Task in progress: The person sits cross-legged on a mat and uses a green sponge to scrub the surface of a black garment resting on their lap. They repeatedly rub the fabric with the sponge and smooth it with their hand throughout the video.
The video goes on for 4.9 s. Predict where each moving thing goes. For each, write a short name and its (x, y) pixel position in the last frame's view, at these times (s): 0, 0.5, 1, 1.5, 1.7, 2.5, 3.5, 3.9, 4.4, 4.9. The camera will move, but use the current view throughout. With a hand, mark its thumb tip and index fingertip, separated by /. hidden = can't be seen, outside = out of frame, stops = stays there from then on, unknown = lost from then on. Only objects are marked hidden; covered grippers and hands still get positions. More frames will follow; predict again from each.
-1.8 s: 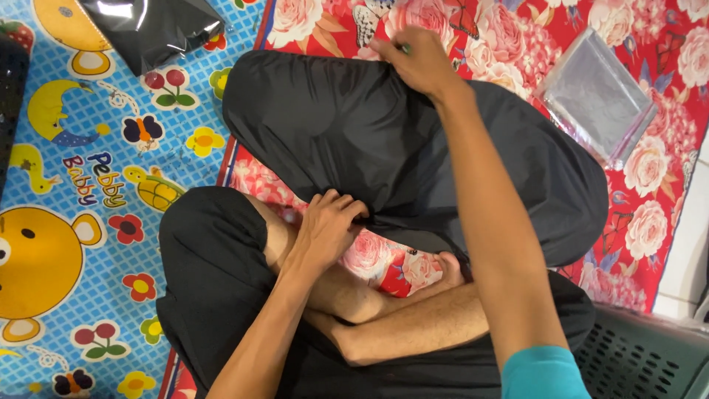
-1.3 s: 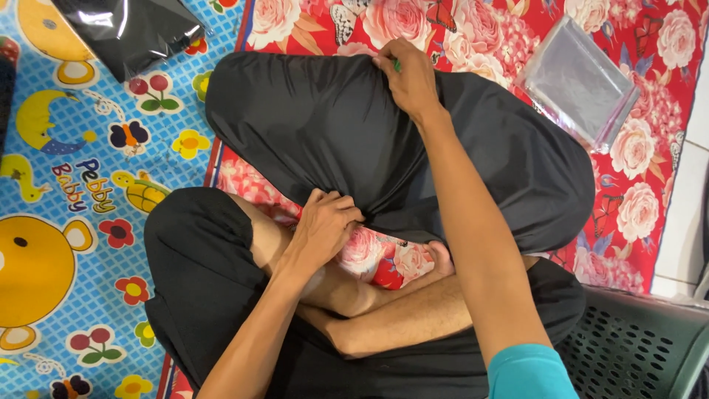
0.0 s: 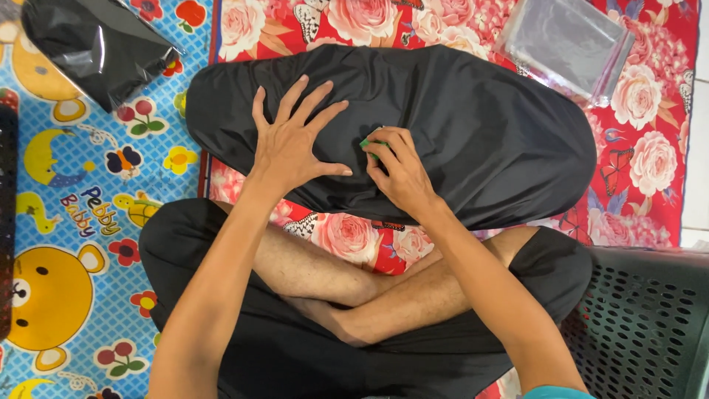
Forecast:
green sponge: (367, 144) (350, 140) (349, 137) (345, 144) (350, 131) (344, 129) (401, 104) (365, 121) (368, 104) (438, 95)
black garment: (397, 135) (391, 134) (390, 131) (389, 131) (392, 131) (394, 132) (394, 133) (396, 132) (407, 133) (435, 138)
left hand: (350, 172)/(345, 103) (340, 178)/(346, 99) (343, 178)/(346, 99) (339, 177)/(345, 101) (342, 181)/(346, 100) (342, 183)/(346, 100) (343, 185)/(346, 100) (345, 186)/(345, 99) (348, 187)/(345, 100) (388, 151)/(376, 113)
right hand: (370, 146)/(363, 143) (347, 162)/(344, 152) (352, 157)/(347, 147) (348, 164)/(344, 154) (346, 164)/(344, 153) (353, 149)/(343, 138) (404, 114)/(394, 109) (366, 140)/(359, 132) (375, 122)/(364, 112) (441, 102)/(436, 87)

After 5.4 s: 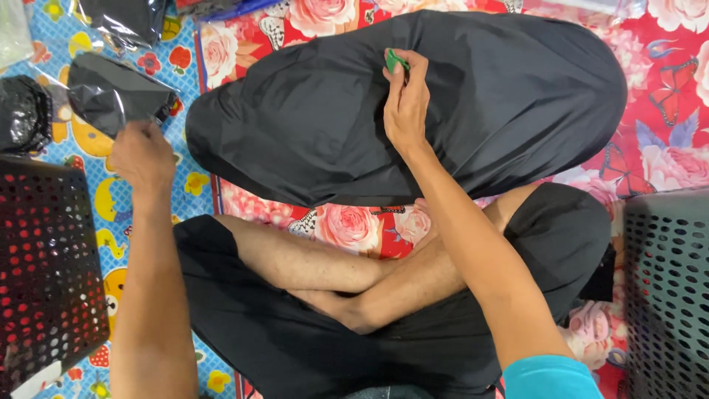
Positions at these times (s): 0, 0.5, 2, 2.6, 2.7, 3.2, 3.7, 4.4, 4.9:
green sponge: (395, 61) (405, 58) (291, 164) (292, 165) (293, 165) (282, 167) (290, 188) (291, 168) (277, 192)
black garment: (412, 109) (412, 109) (378, 108) (380, 108) (382, 109) (358, 118) (375, 112) stops
left hand: (156, 126)/(157, 136) (288, 131)/(287, 105) (275, 182)/(297, 178) (297, 193)/(309, 187) (299, 197)/(311, 189) (273, 200)/(292, 193) (306, 198)/(323, 189) (308, 196)/(330, 187) (310, 196)/(332, 190)
right hand: (399, 67)/(395, 54) (412, 64)/(406, 51) (301, 180)/(291, 177) (302, 175)/(289, 174) (302, 175)/(290, 174) (288, 176)/(278, 171) (296, 198)/(292, 194) (307, 189)/(297, 179) (287, 204)/(281, 200)

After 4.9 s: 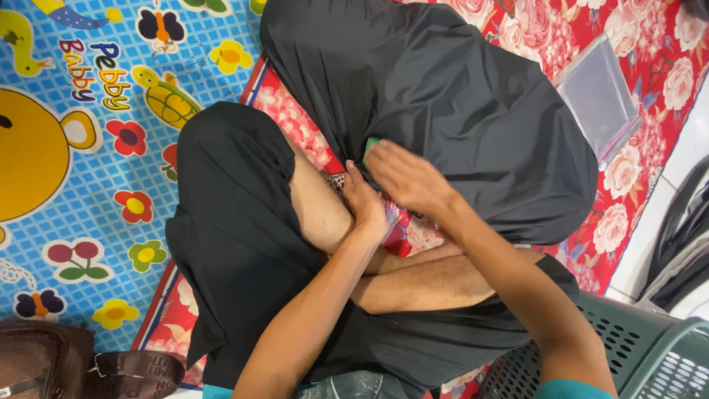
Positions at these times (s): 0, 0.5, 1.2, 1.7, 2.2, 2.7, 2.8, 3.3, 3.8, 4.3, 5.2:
green sponge: (372, 149) (372, 126) (363, 128) (357, 143) (350, 120) (374, 91) (352, 140) (381, 122) (365, 78) (330, 95) (332, 84)
left hand: (349, 159)/(368, 166) (349, 159)/(362, 161) (379, 160)/(365, 162) (384, 159)/(367, 160) (387, 158)/(371, 158) (388, 155)/(369, 155) (386, 159)/(370, 156) (385, 157)/(367, 155) (399, 153)/(375, 152) (388, 165)/(370, 168) (392, 164)/(360, 166)
right hand: (378, 168)/(369, 159) (381, 144)/(377, 133) (366, 152)/(359, 144) (362, 156)/(358, 152) (362, 136)/(353, 127) (378, 125)/(363, 109) (364, 152)/(353, 143) (389, 144)/(381, 136) (364, 109)/(360, 93) (327, 119)/(326, 117) (329, 119)/(326, 113)

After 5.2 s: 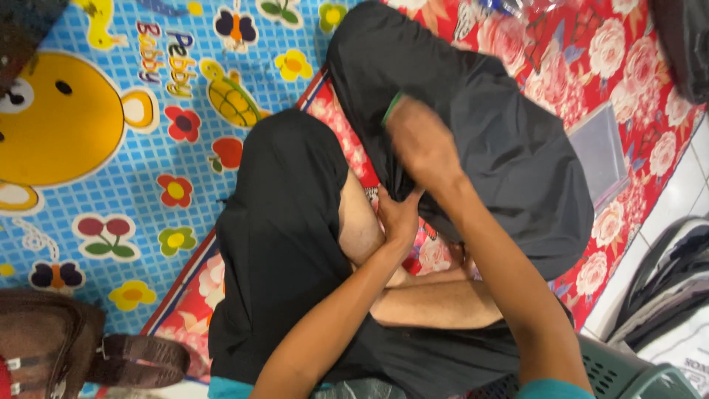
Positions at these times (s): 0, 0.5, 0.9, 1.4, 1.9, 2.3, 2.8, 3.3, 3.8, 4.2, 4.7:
green sponge: (392, 107) (367, 119) (388, 86) (410, 85) (372, 143) (387, 142) (461, 136) (427, 156) (494, 170) (507, 189) (574, 202)
black garment: (460, 144) (461, 149) (462, 146) (462, 145) (462, 147) (462, 151) (469, 152) (464, 151) (468, 154) (474, 159) (529, 192)
left hand: (421, 187)/(385, 183) (421, 187)/(387, 181) (421, 189)/(398, 186) (424, 180)/(382, 186) (416, 192)/(398, 188) (415, 192)/(392, 187) (413, 174)/(396, 180) (388, 175)/(389, 180) (386, 177)/(388, 186) (388, 181)/(385, 190) (494, 208)/(509, 196)
right hand: (383, 138)/(381, 132) (369, 136)/(366, 135) (374, 120)/(370, 107) (410, 121)/(404, 103) (375, 156)/(371, 152) (384, 162)/(380, 155) (451, 157)/(449, 143) (430, 179)/(423, 170) (491, 196)/(491, 183) (506, 200)/(508, 196) (574, 212)/(574, 204)

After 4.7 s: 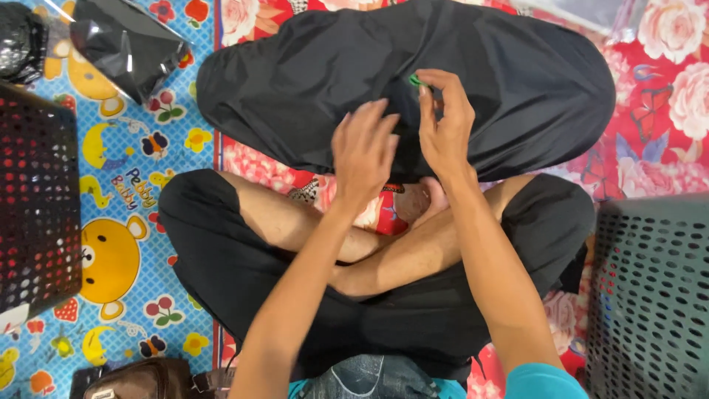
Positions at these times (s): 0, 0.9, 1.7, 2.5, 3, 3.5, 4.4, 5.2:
green sponge: (418, 81) (448, 81) (443, 80) (455, 80) (444, 68) (444, 62) (392, 52) (374, 7)
black garment: (410, 93) (410, 93) (410, 93) (410, 93) (410, 93) (410, 93) (374, 89) (348, 81)
left hand: (380, 137)/(385, 117) (385, 229)/(375, 200) (317, 143)/(304, 135) (266, 95)/(255, 75) (380, 112)/(382, 86) (197, 62)/(191, 56) (272, 29)/(272, 37) (287, 18)/(286, 22)
right hand: (429, 90)/(420, 83) (458, 80)/(449, 69) (459, 73)/(451, 66) (469, 78)/(463, 68) (457, 72)/(450, 64) (457, 67)/(450, 61) (396, 59)/(392, 48) (375, 10)/(378, 8)

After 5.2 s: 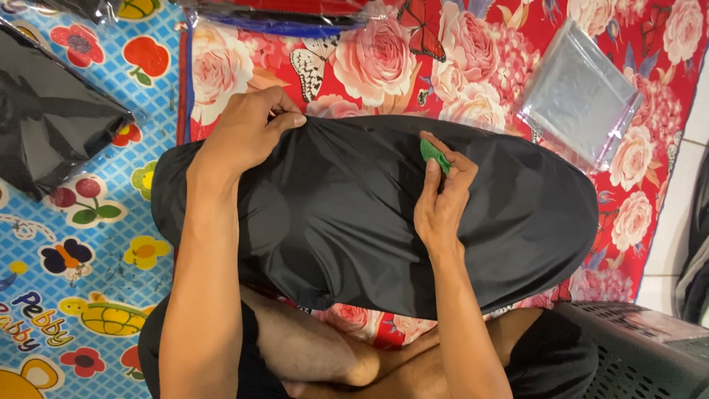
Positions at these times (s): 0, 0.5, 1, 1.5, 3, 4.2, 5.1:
green sponge: (434, 155) (331, 177) (324, 166) (328, 170) (259, 180) (472, 170) (541, 305)
black garment: (377, 213) (381, 210) (377, 209) (377, 211) (377, 208) (423, 220) (423, 220)
left hand: (304, 117)/(299, 116) (305, 124)/(300, 117) (302, 125)/(300, 118) (300, 126)/(300, 119) (301, 118)/(297, 124) (197, 154)/(174, 150) (418, 224)/(417, 196)
right hand: (434, 159)/(439, 159) (342, 189)/(331, 183) (330, 191)/(317, 179) (332, 198)/(321, 185) (283, 185)/(266, 181) (490, 179)/(482, 166) (562, 319)/(553, 301)

